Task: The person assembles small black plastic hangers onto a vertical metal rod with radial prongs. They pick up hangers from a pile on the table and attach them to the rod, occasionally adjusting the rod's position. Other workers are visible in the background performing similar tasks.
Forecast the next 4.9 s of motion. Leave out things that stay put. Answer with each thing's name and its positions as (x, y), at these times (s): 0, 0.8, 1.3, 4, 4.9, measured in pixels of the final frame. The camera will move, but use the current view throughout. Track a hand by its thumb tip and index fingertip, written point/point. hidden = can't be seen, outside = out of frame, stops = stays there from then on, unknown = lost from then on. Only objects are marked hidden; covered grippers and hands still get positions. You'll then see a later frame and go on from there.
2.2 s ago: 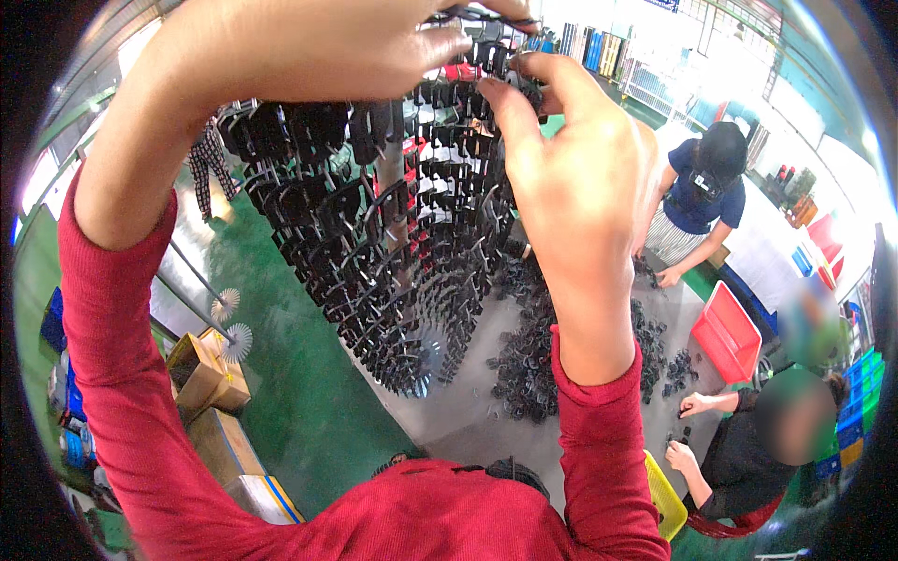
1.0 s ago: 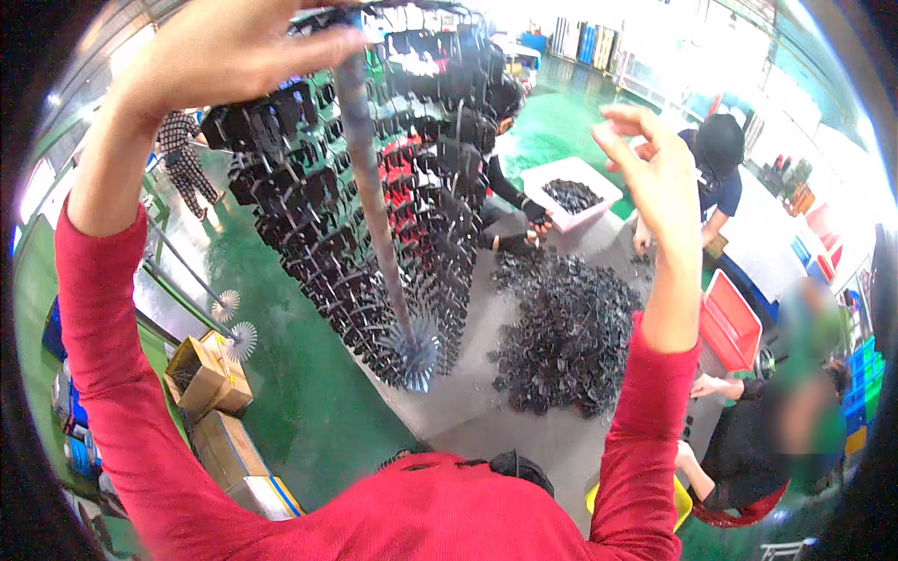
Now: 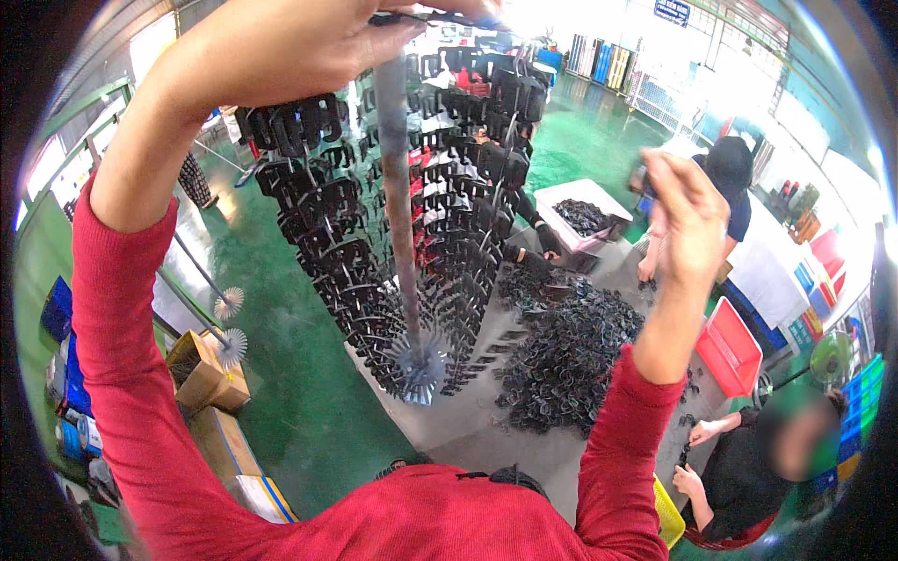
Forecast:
metal rod rack with radial prongs: (400, 224) (403, 220) (405, 236) (422, 238) (403, 231)
string of black plastic hangers: hidden (492, 229) (511, 262) hidden hidden
left hand: (421, 33)/(522, 27) (460, 37)/(514, 21) (474, 37)/(526, 27) (504, 42)/(549, 40) (475, 81)/(525, 22)
right hand: (651, 163)/(646, 154) (495, 95)/(525, 69) (574, 116)/(559, 105) (541, 64)/(526, 70) (565, 134)/(584, 100)

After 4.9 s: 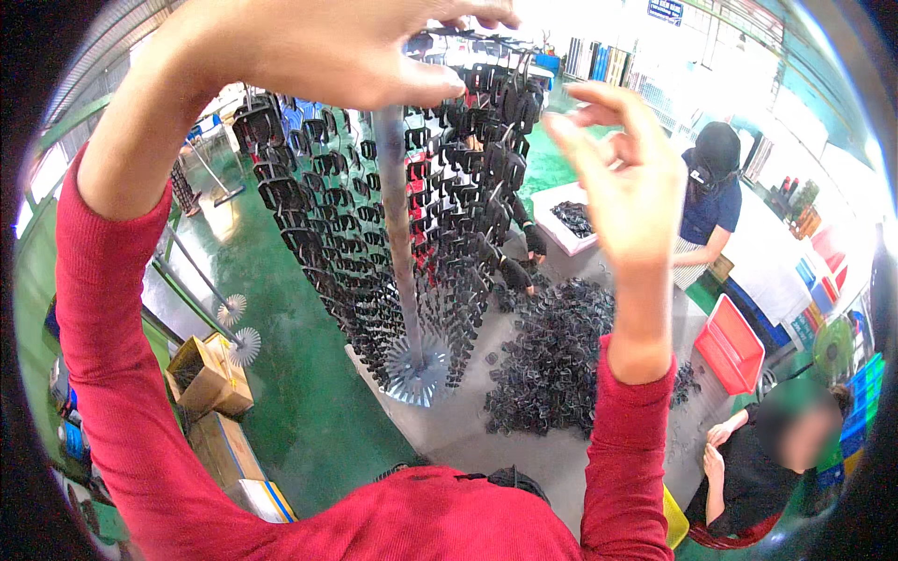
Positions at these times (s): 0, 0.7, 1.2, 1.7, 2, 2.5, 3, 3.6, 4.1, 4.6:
metal rod rack with radial prongs: (397, 224) (392, 239) (388, 241) (383, 241) (370, 252) (364, 260) (359, 260) (353, 257) (382, 246) (368, 259)
string of black plastic hangers: (494, 224) (524, 254) hidden hidden hidden hidden hidden hidden hidden hidden
string of black plastic hangers: hidden hidden hidden (483, 248) (558, 294) hidden hidden hidden hidden hidden
string of black plastic hangers: hidden hidden hidden hidden hidden (454, 254) (481, 281) hidden hidden hidden
string of black plastic hangers: hidden hidden hidden hidden hidden hidden hidden hidden (489, 262) (527, 279)
left hand: (460, 81)/(508, 24) (445, 51)/(522, 50) (423, 66)/(486, 25) (429, 38)/(500, 43) (394, 57)/(485, 43) (420, 71)/(488, 44) (394, 52)/(484, 45) (403, 74)/(475, 14) (438, 53)/(507, 49) (425, 45)/(520, 44)
right hand: (552, 130)/(570, 97) (576, 129)/(564, 116) (643, 188)/(658, 173) (502, 94)/(492, 89) (651, 163)/(644, 153) (571, 147)/(590, 115) (536, 128)/(526, 110) (641, 178)/(652, 161) (514, 105)/(512, 96) (609, 145)/(597, 132)

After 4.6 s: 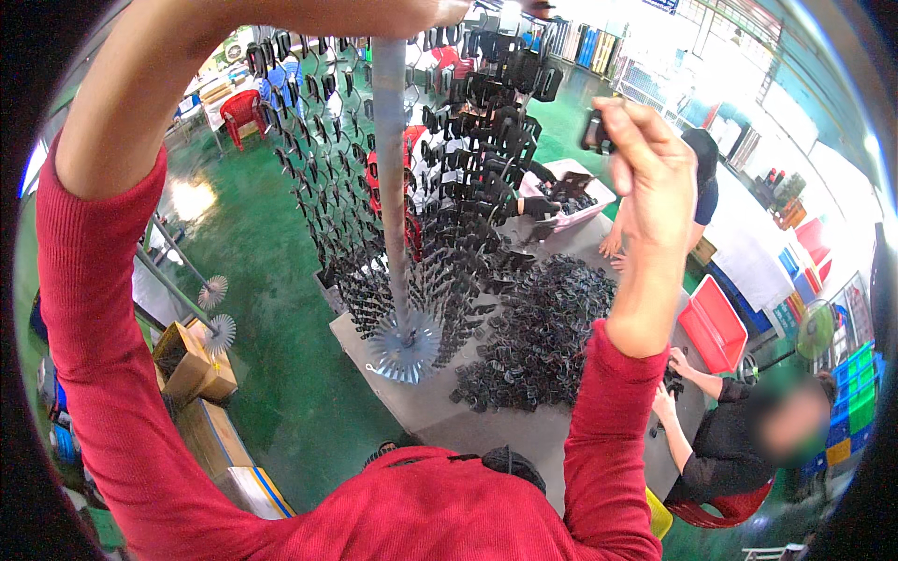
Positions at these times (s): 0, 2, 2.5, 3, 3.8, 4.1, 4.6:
metal rod rack with radial prongs: (391, 194) hidden hidden (412, 187) (406, 169) (418, 169) (410, 167)
string of black plastic hangers: hidden hidden hidden (496, 197) (502, 193) (570, 225) hidden

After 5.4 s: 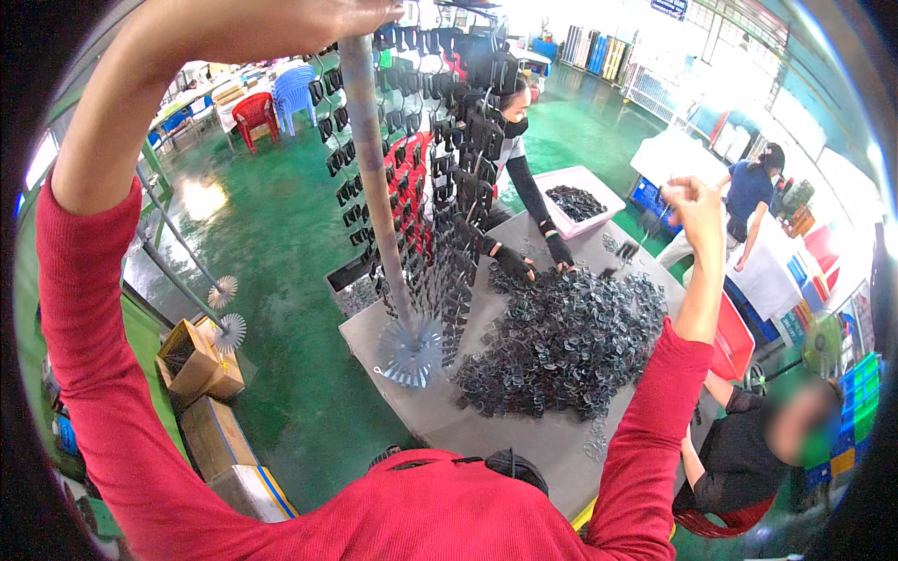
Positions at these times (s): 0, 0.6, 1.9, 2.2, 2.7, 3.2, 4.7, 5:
string of black plastic hangers: hidden hidden (482, 214) (593, 246) hidden hidden hidden hidden
string of black plastic hangers: hidden hidden hidden hidden (478, 210) (560, 244) hidden hidden
left hand: (410, 13)/outside outside/(494, 43) (414, 1)/(453, 9) (410, 19)/outside (437, 19)/(488, 3) (398, 6)/outside unknown
right hand: (661, 190)/(668, 182) (476, 70)/(475, 55) (518, 76)/(507, 66) (643, 159)/(648, 150) (489, 77)/(495, 66) (623, 129)/(622, 126) (590, 163)/(596, 138) (512, 75)/(517, 49)

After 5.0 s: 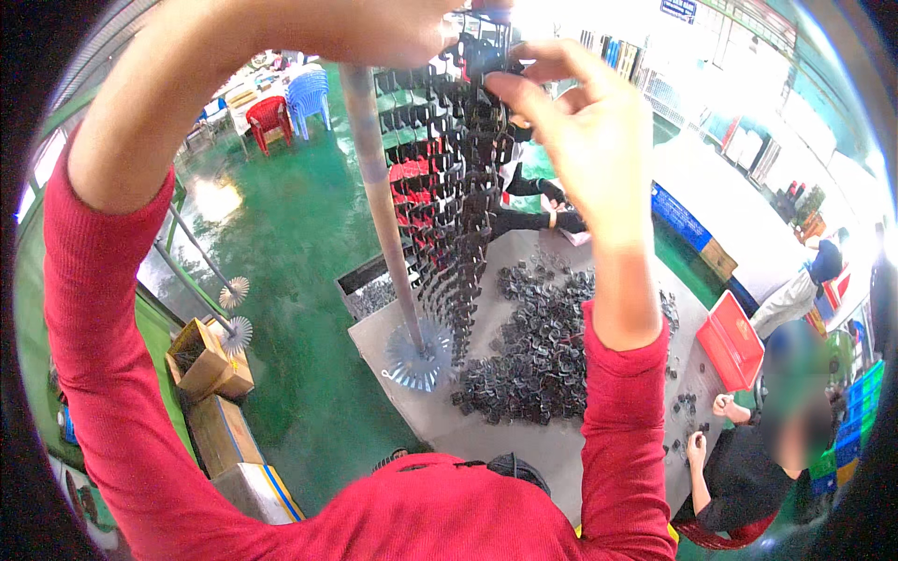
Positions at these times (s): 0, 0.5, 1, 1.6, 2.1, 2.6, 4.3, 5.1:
metal rod rack with radial prongs: (379, 201) (342, 208) (357, 198) (356, 197) (374, 196) (379, 199) (398, 226) (365, 207)
string of black plastic hangers: (480, 217) (522, 220) hidden hidden hidden hidden hidden hidden
string of black plastic hangers: hidden hidden (454, 195) (565, 220) hidden hidden hidden hidden
string of black plastic hangers: hidden hidden hidden hidden (477, 205) (510, 230) hidden hidden
left hand: (425, 31)/(486, 17) (378, 21)/(438, 7) (396, 27)/(455, 0) (373, 17)/(488, 1) (471, 48)/(499, 14) (436, 11)/(487, 10) (345, 24)/outside (429, 17)/(479, 0)
right hand: (505, 79)/(511, 53) (573, 103)/(566, 103) (537, 106)/(557, 74) (618, 115)/(613, 110) (505, 81)/(520, 55) (574, 83)/(561, 73) (523, 95)/(541, 66) (499, 75)/(487, 72)

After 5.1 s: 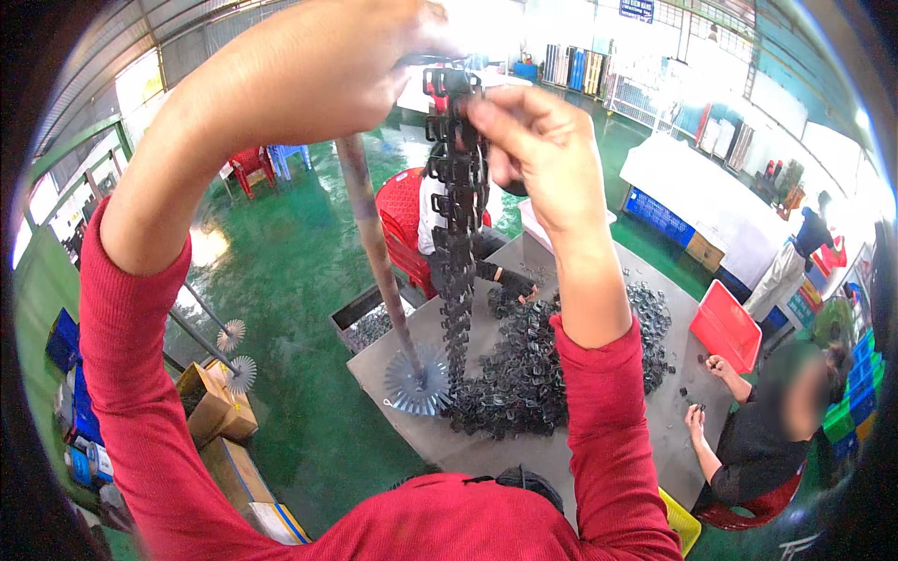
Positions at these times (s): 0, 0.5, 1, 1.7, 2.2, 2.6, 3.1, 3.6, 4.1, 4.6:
metal rod rack with radial prongs: (372, 236) (359, 244) (362, 248) (365, 243) (398, 245) (390, 241) (387, 245) (396, 237) (376, 232) (376, 237)
string of black plastic hangers: hidden hidden hidden (451, 250) (484, 284) (509, 279) hidden hidden hidden hidden
string of black plastic hangers: hidden hidden hidden hidden hidden hidden (469, 251) (515, 237) hidden hidden
left hand: (413, 71)/(452, 51) (396, 83)/(433, 39) (401, 78)/(444, 71) (393, 99)/(432, 45) (362, 62)/(418, 37) (356, 64)/(411, 36) (444, 118)/(465, 60) (438, 75)/(467, 77) (395, 77)/(428, 42) (399, 65)/(401, 79)
right hand: (475, 113)/(465, 111) (642, 185)/(665, 163) (467, 98)/(461, 101) (492, 137)/(509, 103) (454, 97)/(448, 95) (552, 119)/(550, 110) (504, 131)/(517, 106) (561, 114)/(550, 105) (583, 141)/(592, 125) (460, 84)/(464, 68)

